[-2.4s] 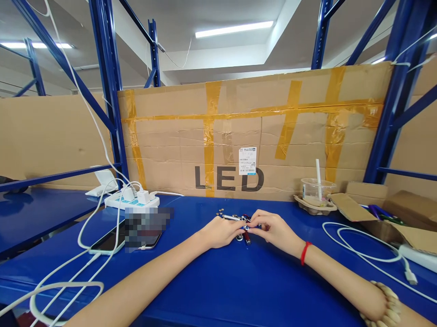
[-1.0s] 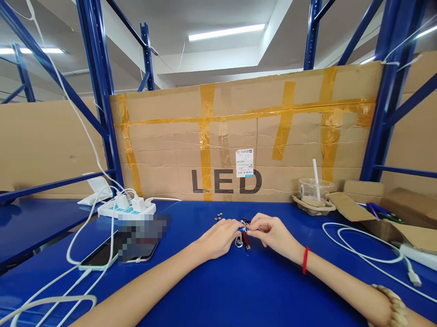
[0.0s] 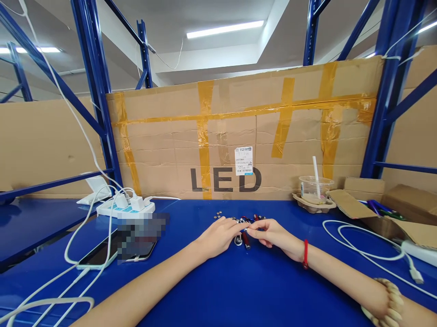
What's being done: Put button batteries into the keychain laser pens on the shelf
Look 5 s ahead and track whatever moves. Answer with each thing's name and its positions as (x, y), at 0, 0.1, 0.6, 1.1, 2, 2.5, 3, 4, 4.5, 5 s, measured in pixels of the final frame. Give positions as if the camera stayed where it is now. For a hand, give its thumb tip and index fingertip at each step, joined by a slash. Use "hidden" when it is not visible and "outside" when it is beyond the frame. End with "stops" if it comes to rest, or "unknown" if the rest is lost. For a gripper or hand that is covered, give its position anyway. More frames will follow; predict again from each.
right hand: (245, 229)/(248, 236) (245, 229)/(248, 236) (245, 225)/(247, 233) (244, 226)/(248, 235) (245, 226)/(251, 236) (245, 227)/(245, 230) (249, 228)/(245, 226) (245, 230)/(252, 237) (246, 226)/(252, 234) (246, 226)/(252, 231)

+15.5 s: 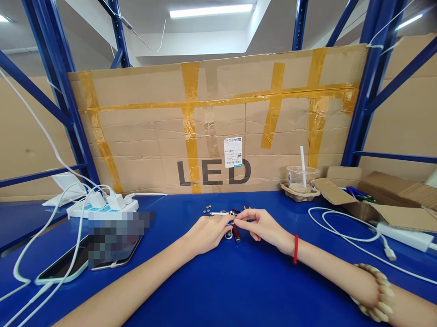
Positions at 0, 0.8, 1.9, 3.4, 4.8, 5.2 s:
left hand: (230, 228)/(233, 220) (229, 227)/(233, 220) (228, 227)/(233, 222) (230, 228)/(231, 226) (231, 228)/(235, 223) (232, 233)/(229, 229)
right hand: (234, 220)/(235, 222) (233, 221)/(234, 223) (233, 223)/(232, 224) (233, 224)/(235, 224) (239, 226)/(237, 231) (238, 230)/(236, 233)

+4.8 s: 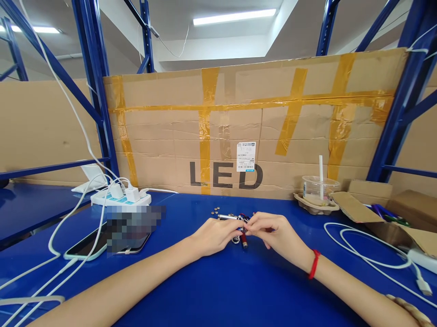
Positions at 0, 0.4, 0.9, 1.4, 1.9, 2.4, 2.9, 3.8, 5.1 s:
left hand: (239, 231)/(244, 227) (240, 236)/(237, 232) (240, 235)/(240, 229) stops

